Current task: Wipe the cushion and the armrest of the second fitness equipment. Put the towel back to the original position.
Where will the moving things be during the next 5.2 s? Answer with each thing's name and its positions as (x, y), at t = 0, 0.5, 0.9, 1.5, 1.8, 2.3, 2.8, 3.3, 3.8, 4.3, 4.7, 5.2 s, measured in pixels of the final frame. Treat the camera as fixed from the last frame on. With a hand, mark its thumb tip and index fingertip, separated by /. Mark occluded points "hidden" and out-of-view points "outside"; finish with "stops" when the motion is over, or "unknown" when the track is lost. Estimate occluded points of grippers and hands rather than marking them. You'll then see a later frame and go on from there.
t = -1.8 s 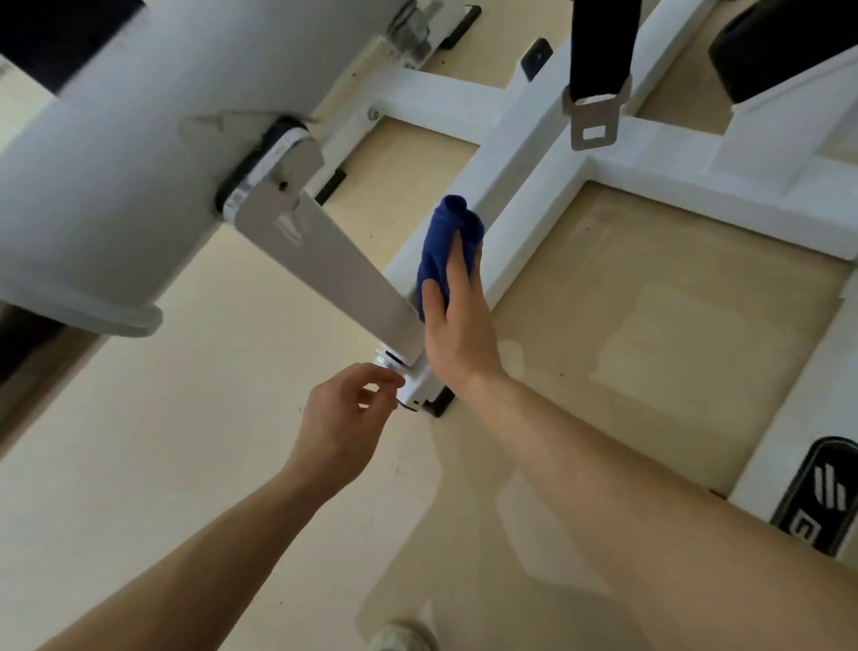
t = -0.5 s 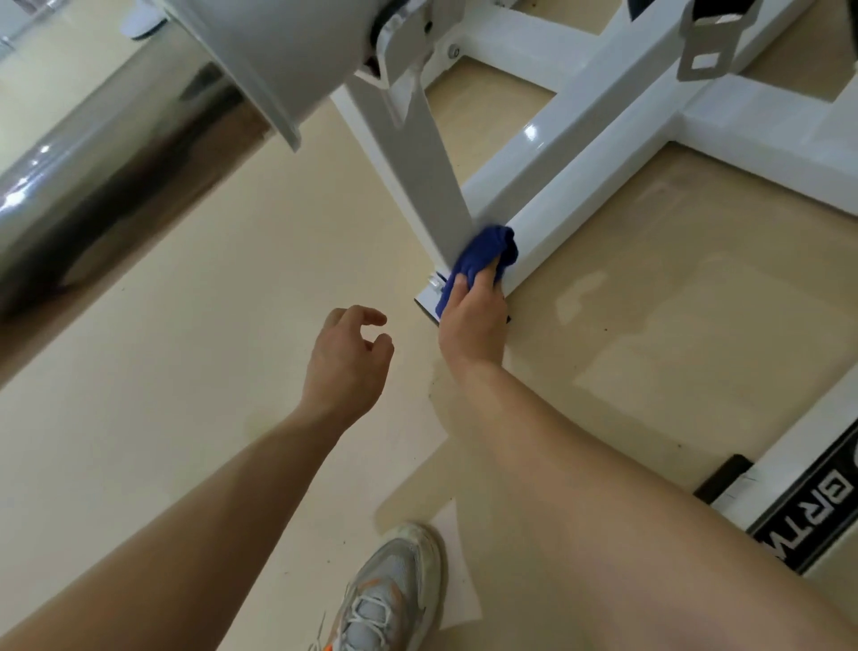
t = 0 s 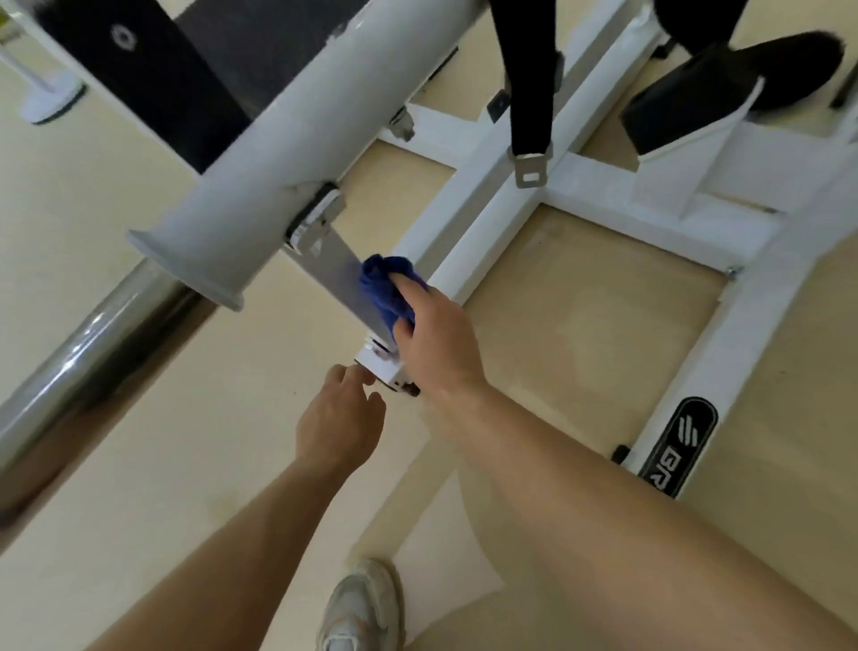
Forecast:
blue towel: (387, 287) (759, 363) hidden hidden hidden hidden hidden outside outside outside outside outside
left hand: (370, 388)/(368, 373) (496, 406)/(494, 387) unknown
right hand: (404, 313)/(394, 270) (837, 412)/(775, 360) unknown

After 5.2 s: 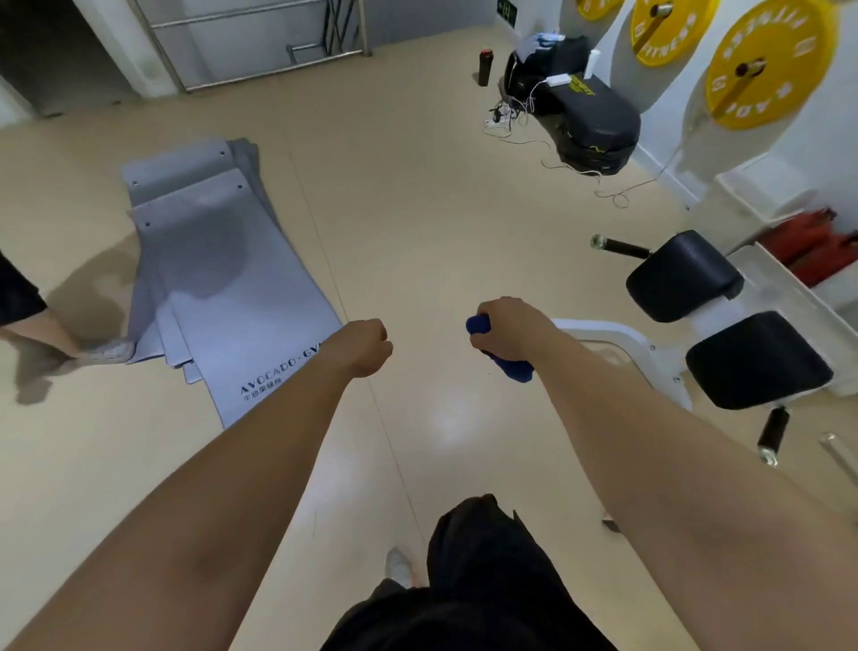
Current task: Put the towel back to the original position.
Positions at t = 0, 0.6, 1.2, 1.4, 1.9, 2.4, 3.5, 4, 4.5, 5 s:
blue towel: (499, 353) (525, 155) (563, 45) (575, 22) outside outside (609, 55) (610, 58) (613, 69) (629, 43)
left hand: (383, 341)/(378, 341) (445, 133)/(443, 141) (501, 29)/(500, 37) (521, 9)/(520, 16) outside outside (600, 55)/(597, 53) (605, 53)/(602, 50) (603, 52)/(602, 49) (609, 30)/(608, 29)
right hand: (483, 336)/(488, 335) (513, 140)/(517, 143) (556, 34)/(560, 37) (567, 11)/(572, 14) outside outside (615, 57)/(618, 55) (622, 60)/(623, 64) (628, 85)/(628, 86) (655, 54)/(655, 57)

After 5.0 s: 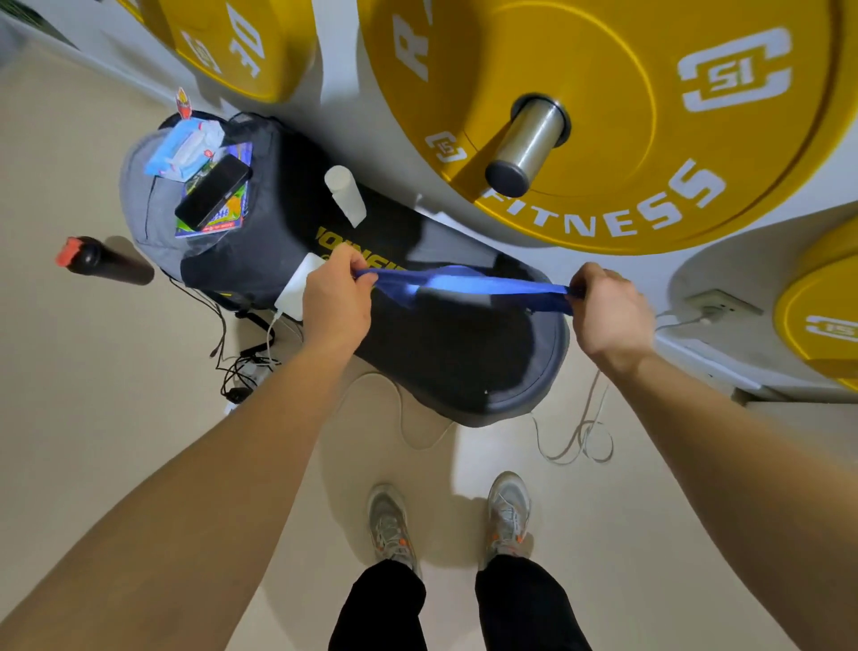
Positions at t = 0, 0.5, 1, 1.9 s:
blue towel: (466, 286) (462, 358) (464, 339) (486, 339)
left hand: (370, 271)/(365, 270) (388, 402)/(388, 401) (398, 314)/(392, 311) (439, 312)/(433, 305)
right hand: (578, 289)/(579, 286) (545, 401)/(529, 391) (538, 325)/(530, 309) (458, 357)/(460, 345)

